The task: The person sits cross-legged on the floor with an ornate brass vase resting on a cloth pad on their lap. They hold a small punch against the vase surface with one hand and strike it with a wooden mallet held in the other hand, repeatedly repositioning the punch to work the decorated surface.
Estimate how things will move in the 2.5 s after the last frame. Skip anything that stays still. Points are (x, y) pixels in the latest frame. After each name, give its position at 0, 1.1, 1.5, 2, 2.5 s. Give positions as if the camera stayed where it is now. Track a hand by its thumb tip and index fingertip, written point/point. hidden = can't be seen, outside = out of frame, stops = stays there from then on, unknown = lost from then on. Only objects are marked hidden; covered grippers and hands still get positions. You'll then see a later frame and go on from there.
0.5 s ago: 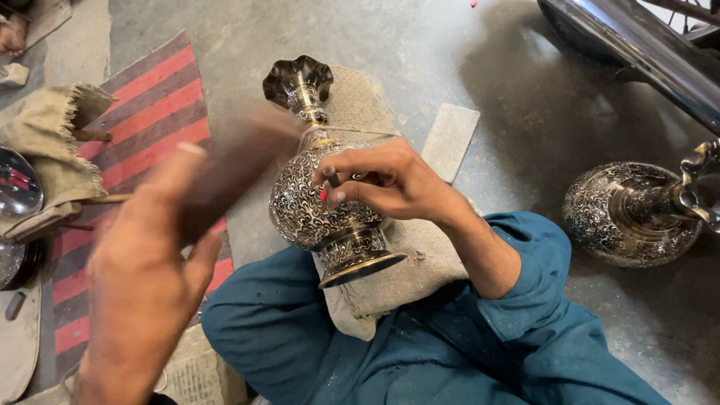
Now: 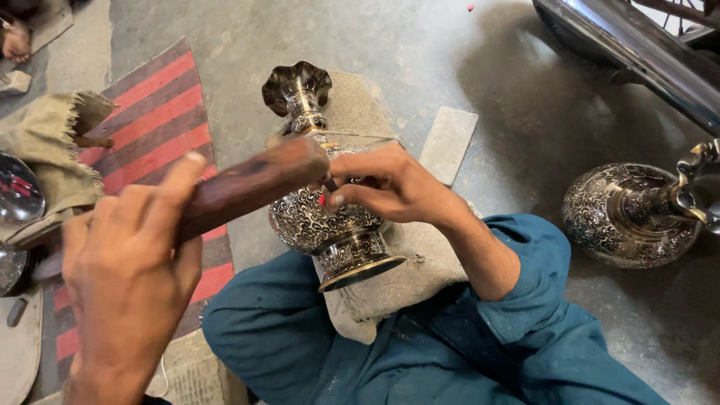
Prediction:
dark wooden mallet: (231, 194) (228, 200) (174, 175) (237, 197) (179, 174)
left hand: (195, 234)/(195, 161) (197, 239)/(186, 169) (215, 237)/(169, 177) (206, 233)/(179, 160) (191, 234)/(141, 168)
right hand: (332, 200)/(319, 190) (330, 199)/(310, 183) (332, 197)/(311, 179) (333, 196)/(316, 182) (331, 192)/(314, 175)

